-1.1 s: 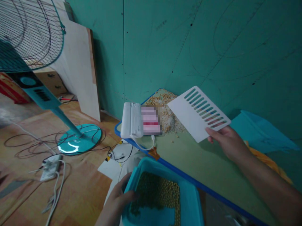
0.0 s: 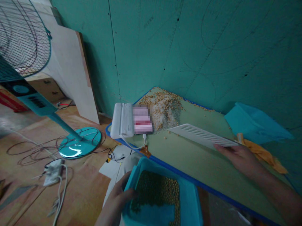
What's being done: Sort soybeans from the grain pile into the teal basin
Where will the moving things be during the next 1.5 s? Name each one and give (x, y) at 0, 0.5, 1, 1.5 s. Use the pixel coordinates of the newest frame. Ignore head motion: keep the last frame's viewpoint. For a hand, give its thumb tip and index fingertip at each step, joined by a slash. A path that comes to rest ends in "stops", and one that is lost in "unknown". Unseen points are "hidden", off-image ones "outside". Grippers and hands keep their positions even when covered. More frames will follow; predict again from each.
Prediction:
white slotted plastic scraper: (202, 136) (198, 140) (194, 180) (224, 178)
teal basin with beans: (161, 196) (161, 194) (163, 202) outside
left hand: (138, 189)/(138, 169) (138, 186)/(139, 167) (136, 193)/(139, 169) outside/(114, 200)
right hand: (215, 145)/(211, 145) (212, 148)/(206, 148) (219, 191)/(208, 184) (254, 208)/(241, 192)

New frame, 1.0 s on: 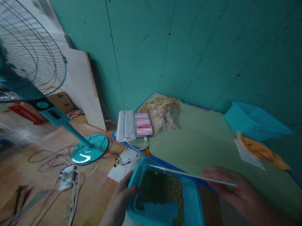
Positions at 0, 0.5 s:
white slotted plastic scraper: (190, 175) (214, 171)
teal basin with beans: (164, 195) outside
left hand: (140, 187)/(142, 168) outside/(122, 193)
right hand: (212, 184)/(201, 178) (239, 195)/(230, 183)

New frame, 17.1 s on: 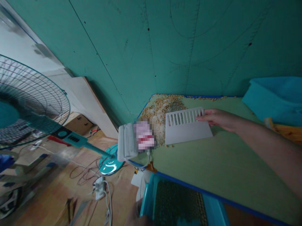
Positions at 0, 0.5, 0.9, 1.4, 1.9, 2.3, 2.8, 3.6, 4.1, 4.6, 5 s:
white slotted plastic scraper: (187, 126) (187, 129) (186, 127) (191, 126) (190, 151) (189, 158) (194, 131) (192, 130) (190, 133) (189, 137) (188, 139)
teal basin with beans: hidden (183, 208) (182, 209) (184, 210) (187, 211) (192, 214) (190, 212) (188, 212) (187, 213) stops
right hand: (195, 119)/(195, 119) (195, 121)/(194, 120) (195, 119)/(195, 120) (199, 119)/(198, 119) (200, 144)/(203, 146) (200, 148)/(201, 150) (206, 129)/(206, 129) (202, 128)/(202, 128) (200, 130)/(201, 131) (201, 133)/(202, 134) (198, 135)/(199, 136)

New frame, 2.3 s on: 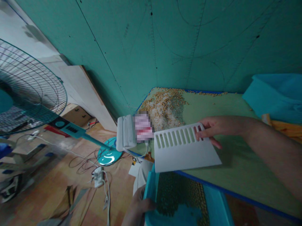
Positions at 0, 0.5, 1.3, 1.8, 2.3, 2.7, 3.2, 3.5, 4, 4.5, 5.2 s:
white slotted plastic scraper: (185, 148) (192, 123) (190, 123) (188, 126) (187, 129) (186, 131) (186, 132) (186, 134) (186, 153) (193, 130) (190, 116)
teal basin with beans: (185, 199) (184, 197) (182, 197) (181, 198) (179, 197) (180, 196) (182, 197) (182, 196) (183, 195) (179, 195) (179, 197)
left hand: (156, 207)/(159, 195) (156, 207)/(159, 191) (152, 208)/(157, 190) (152, 210)/(155, 197) (152, 207)/(157, 188) (153, 208)/(157, 190) (153, 206)/(158, 183) (155, 207)/(159, 193) (155, 203)/(157, 189) (153, 205)/(157, 184) (153, 208)/(157, 186)
right hand: (197, 139)/(198, 142) (205, 121)/(204, 122) (200, 120)/(200, 121) (199, 123)/(199, 124) (199, 125)/(200, 126) (197, 127)/(197, 129) (197, 127)/(197, 130) (198, 128)/(198, 132) (200, 144)/(198, 148) (210, 126)/(205, 129) (203, 116)/(202, 118)

